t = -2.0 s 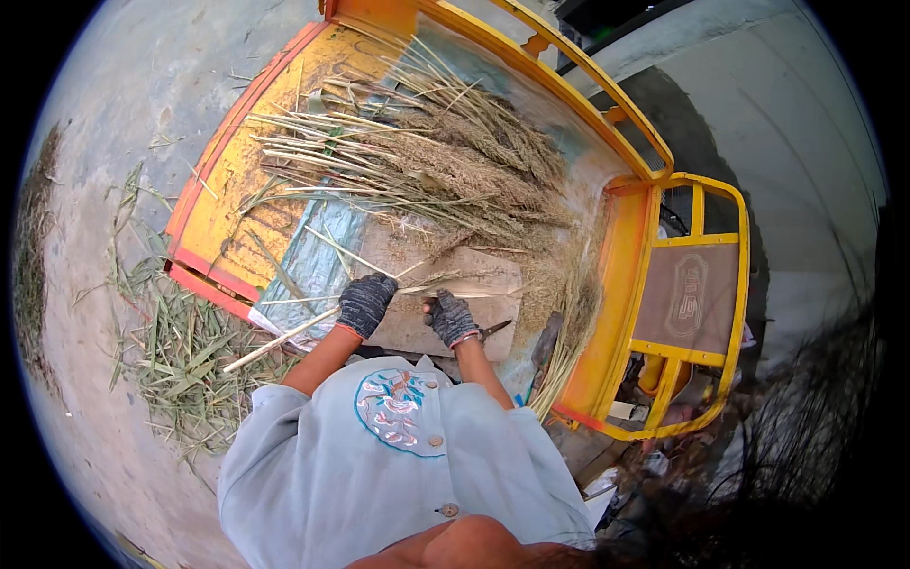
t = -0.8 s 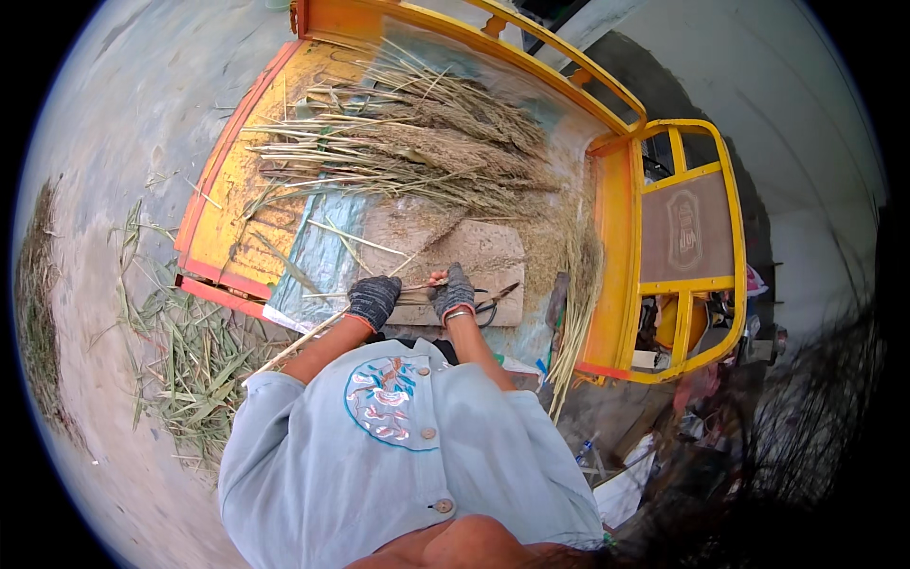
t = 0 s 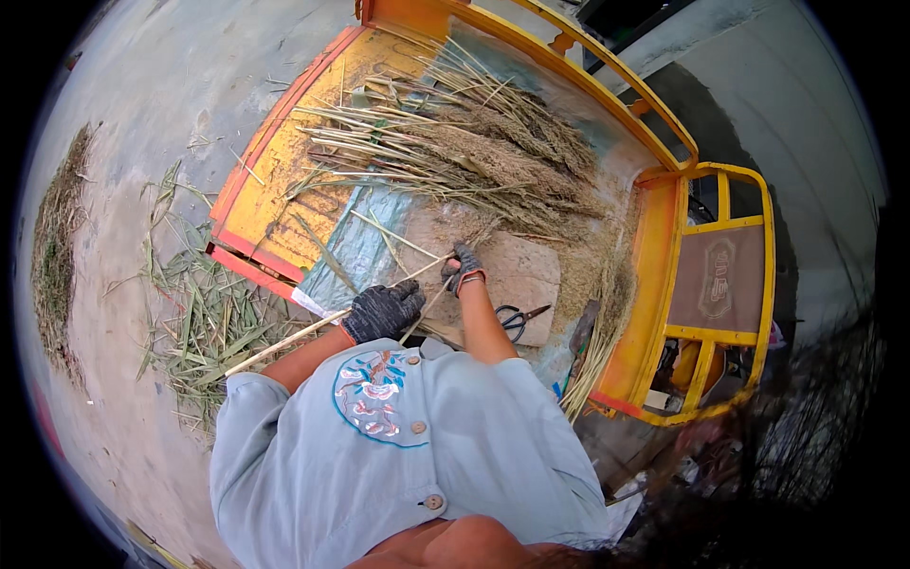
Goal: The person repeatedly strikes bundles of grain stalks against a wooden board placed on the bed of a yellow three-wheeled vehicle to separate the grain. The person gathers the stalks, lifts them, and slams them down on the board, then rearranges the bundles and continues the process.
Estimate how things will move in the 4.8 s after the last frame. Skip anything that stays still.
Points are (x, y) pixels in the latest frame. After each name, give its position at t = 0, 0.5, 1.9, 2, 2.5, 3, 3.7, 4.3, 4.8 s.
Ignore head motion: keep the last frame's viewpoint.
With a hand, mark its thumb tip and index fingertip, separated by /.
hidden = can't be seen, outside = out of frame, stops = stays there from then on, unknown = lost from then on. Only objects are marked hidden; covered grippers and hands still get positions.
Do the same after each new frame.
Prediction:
long pale grain stalk: (444, 289) (520, 292) (519, 306) (515, 301) (473, 307) (490, 302) (474, 311) (479, 320) (457, 300)
short grain stalk: (448, 256) (500, 274) hidden hidden hidden hidden hidden hidden hidden
small bunch of grain stalks: (448, 196) (448, 196) (478, 193) (476, 201) (455, 259) (446, 250) (425, 258) stops
left hand: (410, 312)/(415, 291) (290, 295)/(288, 297) (444, 208)/(444, 194) (445, 220)/(444, 210) (432, 270)/(430, 258) (426, 284)/(426, 277) (466, 280)/(462, 278) (325, 325)/(319, 317) (326, 351)/(322, 351)
right hand: (464, 244)/(463, 256) (557, 273)/(551, 274) (560, 297)/(549, 291) (550, 286)/(540, 284) (511, 288)/(501, 287) (525, 279)/(520, 276) (522, 275)/(518, 280) (529, 290)/(527, 296) (519, 307)/(523, 317)

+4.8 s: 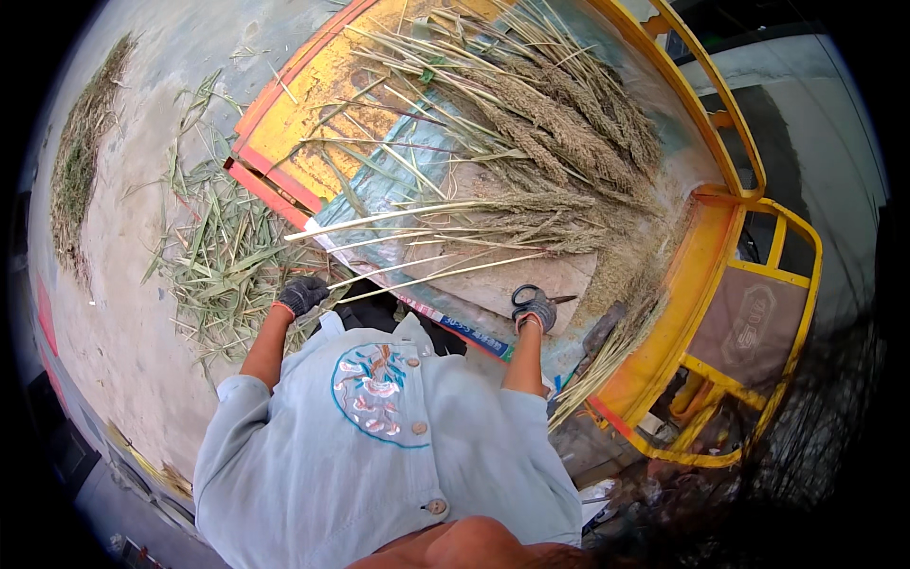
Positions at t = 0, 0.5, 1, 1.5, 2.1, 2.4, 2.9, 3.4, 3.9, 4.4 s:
black scissors: (536, 300) (536, 300) (536, 298) (502, 323) (356, 285) (350, 293) (355, 292) (402, 283) (428, 310) (425, 294)
long dry leaf: (343, 185) (343, 185) (343, 185) (343, 185) (343, 185) (343, 185) (343, 185) (343, 185) (349, 182) (181, 191)
left hand: (327, 291)/(323, 290) (319, 292)/(317, 299) (318, 289)/(317, 292) (326, 272)/(320, 272) (334, 274)/(333, 279) (340, 282)/(338, 289) (334, 287)/(336, 292) (276, 202)/(269, 194) (318, 177)/(319, 168) (225, 174)/(208, 189)
right hand: (541, 289)/(542, 300) (525, 308)/(538, 316) (529, 287)/(534, 296) (504, 316)/(503, 321) (363, 304)/(368, 294) (357, 312)/(366, 296) (360, 307)/(372, 296) (401, 300)/(410, 294) (416, 330)/(431, 326) (410, 314)/(430, 308)

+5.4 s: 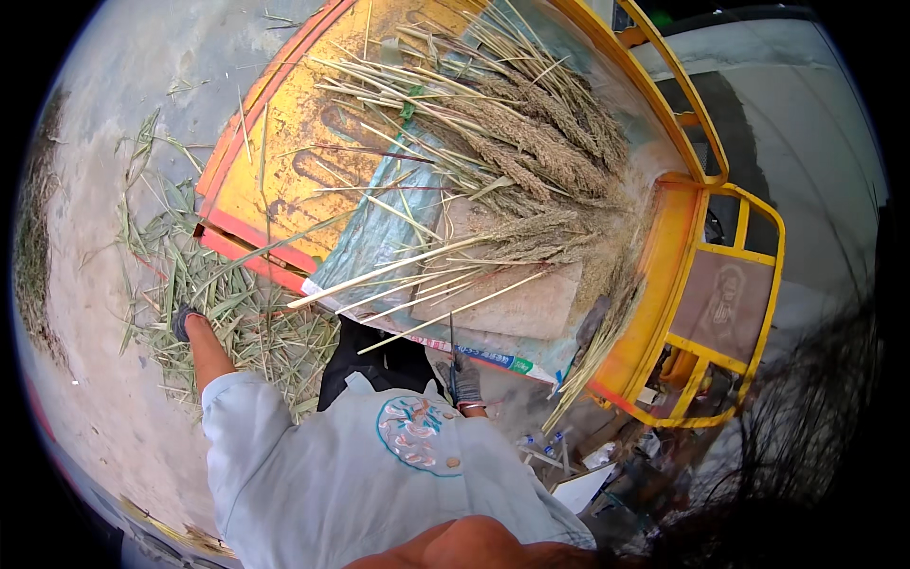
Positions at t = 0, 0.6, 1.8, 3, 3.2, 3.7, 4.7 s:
black scissors: (452, 349) (506, 348) (563, 328) (560, 340) stops
long pale grain stalk: (478, 302) (478, 302) (478, 302) (502, 293) (503, 292) (514, 302) (514, 305)
left hand: (192, 293)/(189, 302) (250, 340)/(247, 350) (350, 330)/(345, 324) (466, 298)/(460, 282) (500, 296)/(496, 281) (519, 293)/(512, 287) (525, 298)/(519, 301)
right hand: (439, 364)/(454, 352) (494, 343)/(497, 347) (555, 332)/(559, 336) (513, 269)/(509, 272) (508, 270)/(505, 274) (510, 274)/(508, 280) (502, 285)/(501, 287)

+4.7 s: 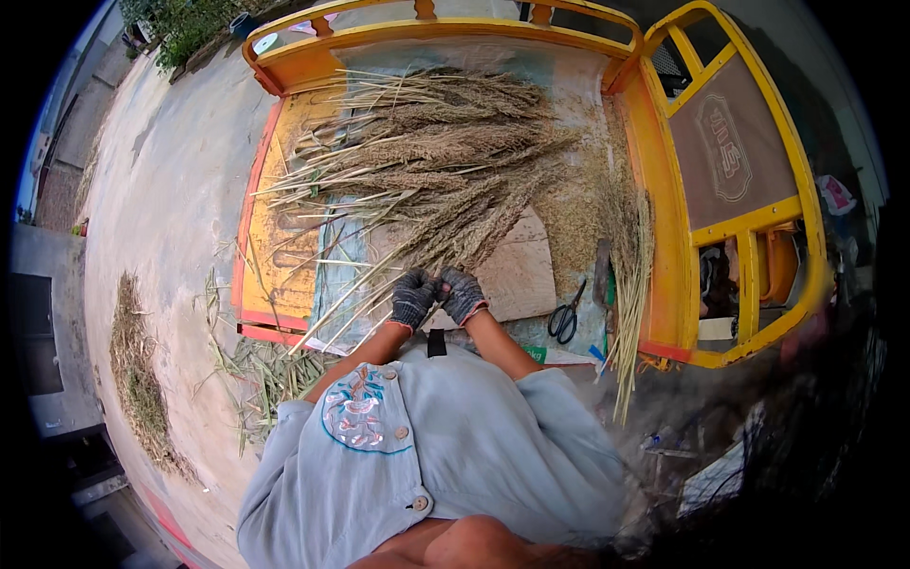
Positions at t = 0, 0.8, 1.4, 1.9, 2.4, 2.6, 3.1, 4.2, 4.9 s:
long pale grain stalk: (442, 294) (454, 300) (453, 296) (474, 307) (477, 301) (475, 301) (466, 295) (472, 295) (470, 286)
thin reddish grain stalk: hidden hidden hidden (470, 292) (471, 280) (469, 275) (459, 273) (460, 281) (463, 271)
left hand: (440, 283)/(433, 287) (334, 342)/(319, 333) (441, 310)/(440, 308) (418, 298)/(420, 297) (413, 329)/(404, 311) (403, 307)/(394, 299) (422, 297)/(419, 292) (332, 355)/(329, 356) (406, 324)/(404, 324)
right hand: (440, 282)/(440, 285) (475, 251)/(472, 258) (461, 267)/(459, 272) (490, 271)/(483, 279) (501, 265)/(499, 262) (506, 257)/(504, 253) (476, 258)/(478, 267) (489, 255)/(481, 260) (490, 243)/(482, 251)

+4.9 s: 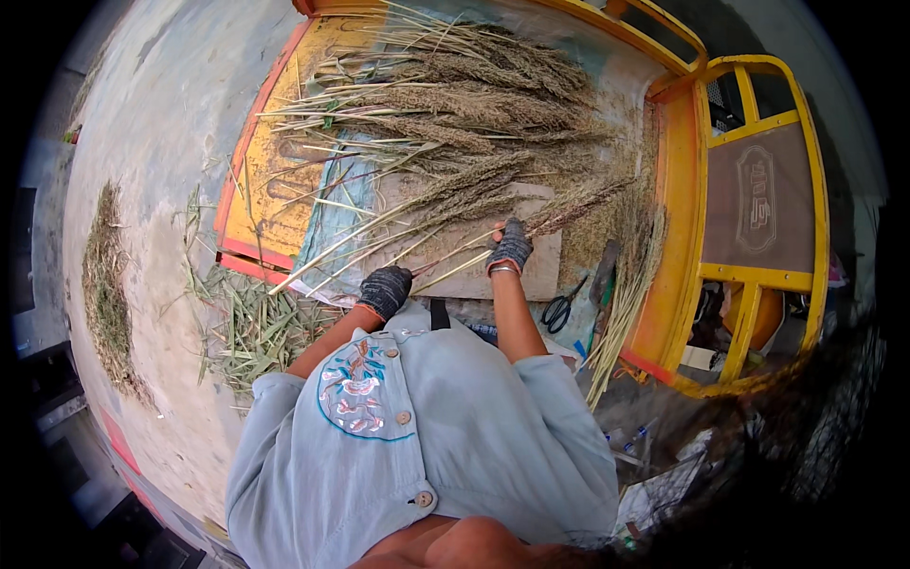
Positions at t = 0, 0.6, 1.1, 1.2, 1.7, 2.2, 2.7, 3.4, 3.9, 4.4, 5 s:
black scissors: (562, 306) (562, 306) (562, 306) (562, 306) (562, 306) (562, 306) (562, 306) (569, 299) (571, 301) (450, 320) (371, 319)
long pale grain stalk: (481, 257) (481, 258) (481, 257) (481, 257) (511, 241) (507, 246) (488, 261) (477, 274) stops
thin reddish grain stalk: (476, 240) (479, 242) (478, 242) (479, 242) (507, 229) (497, 232) (477, 249) (469, 267) stops
left hand: (405, 283)/(402, 282) (410, 300)/(405, 297) (411, 304)/(408, 301) (410, 304)/(408, 301) (382, 287)/(385, 275) (347, 285)/(349, 275) (352, 294)/(349, 292) (356, 314)/(350, 311) (349, 311)/(345, 308) (352, 305)/(346, 304) (361, 316)/(353, 316)
right hand: (511, 218)/(500, 224) (512, 217)/(503, 224) (505, 218)/(502, 225) (505, 216)/(503, 223) (548, 211)/(543, 215) (555, 215)/(547, 217) (526, 228)/(518, 228) (552, 292)/(560, 304) (558, 302)/(566, 311) (452, 339)/(452, 322) (377, 329)/(380, 322)

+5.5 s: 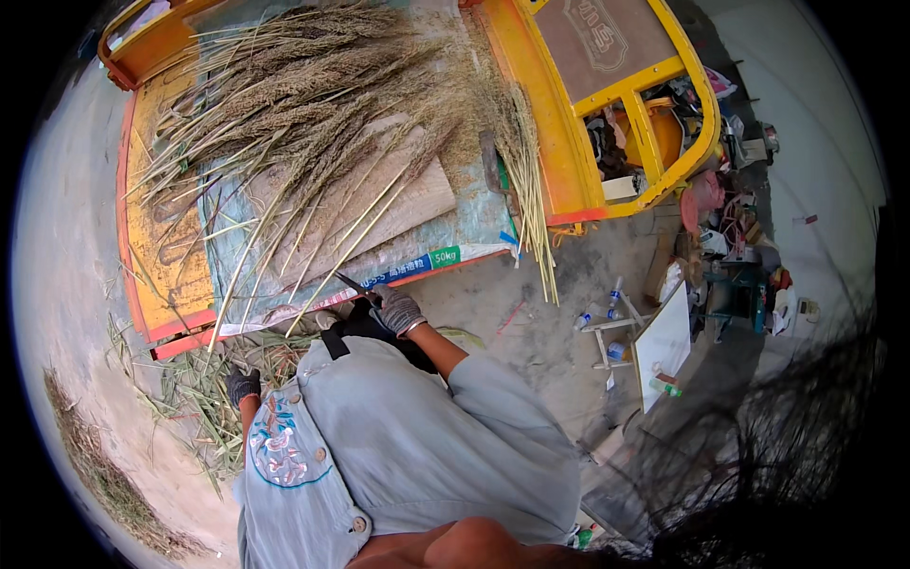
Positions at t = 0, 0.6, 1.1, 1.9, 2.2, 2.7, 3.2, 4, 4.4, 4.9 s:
black scissors: (358, 289) (467, 205) (462, 212) stops
long pale grain stalk: (377, 218) (377, 218) (377, 223) (369, 228) (370, 210) (355, 186) (360, 226) (364, 231) (336, 239) (343, 249)
left hand: (256, 372)/(236, 367) (273, 345)/(270, 352) (291, 342)/(286, 347) (260, 346)/(262, 352) (199, 356)/(204, 357) (322, 244)/(313, 246) (233, 382)/(230, 390) (280, 230)/(276, 228) (318, 242)/(312, 245) (250, 344)/(246, 352)
right hand: (376, 306)/(379, 289) (454, 220)/(467, 216) (388, 195)/(400, 203) (397, 176)/(393, 185) (401, 160)/(396, 168) (403, 136)/(389, 143) (385, 175)/(383, 182) (364, 197)/(362, 205) (331, 199)/(332, 207) (362, 191)/(361, 198)

